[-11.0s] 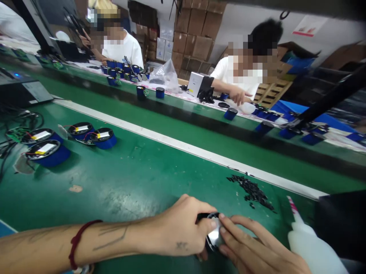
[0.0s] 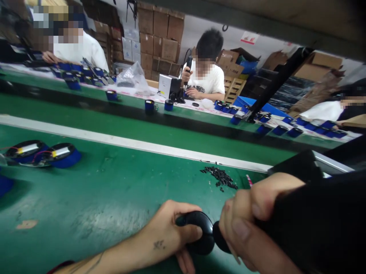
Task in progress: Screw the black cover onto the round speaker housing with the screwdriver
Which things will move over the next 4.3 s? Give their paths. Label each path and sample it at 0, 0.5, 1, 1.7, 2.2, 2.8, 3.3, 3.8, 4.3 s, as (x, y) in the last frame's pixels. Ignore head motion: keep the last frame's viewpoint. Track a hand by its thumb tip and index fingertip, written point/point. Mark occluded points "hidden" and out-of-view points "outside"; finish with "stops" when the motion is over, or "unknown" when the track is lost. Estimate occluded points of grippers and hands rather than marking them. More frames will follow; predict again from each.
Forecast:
round speaker housing with black cover: (197, 232) (198, 232) (197, 232) (198, 235) (197, 233) (196, 242) (194, 240) (194, 243) (193, 247)
black electric screwdriver: hidden hidden hidden (266, 160) (288, 161) hidden (284, 183) hidden hidden
left hand: (204, 233)/(207, 234) (209, 228)/(196, 207) (206, 232)/(203, 214) (200, 229)/(202, 235) (200, 235)/(195, 204) (197, 224)/(208, 231) (193, 224)/(192, 227) (190, 225)/(191, 226) (192, 233)/(194, 236)

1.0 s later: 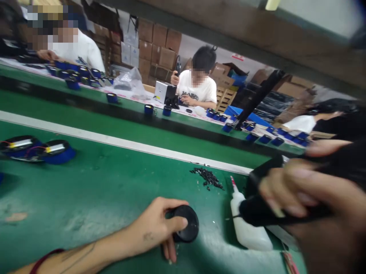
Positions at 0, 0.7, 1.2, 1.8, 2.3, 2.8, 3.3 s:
round speaker housing with black cover: (184, 224) (185, 226) (184, 225) (182, 228) (181, 227) (180, 229) (179, 231)
black electric screwdriver: hidden (231, 156) (241, 155) (245, 154) (236, 168) (242, 164) (239, 161)
left hand: (192, 222)/(191, 210) (187, 221)/(189, 226) (187, 225)/(184, 201) (184, 213)/(193, 219) (181, 214)/(180, 217) (178, 214)/(179, 216) (179, 219)/(181, 223)

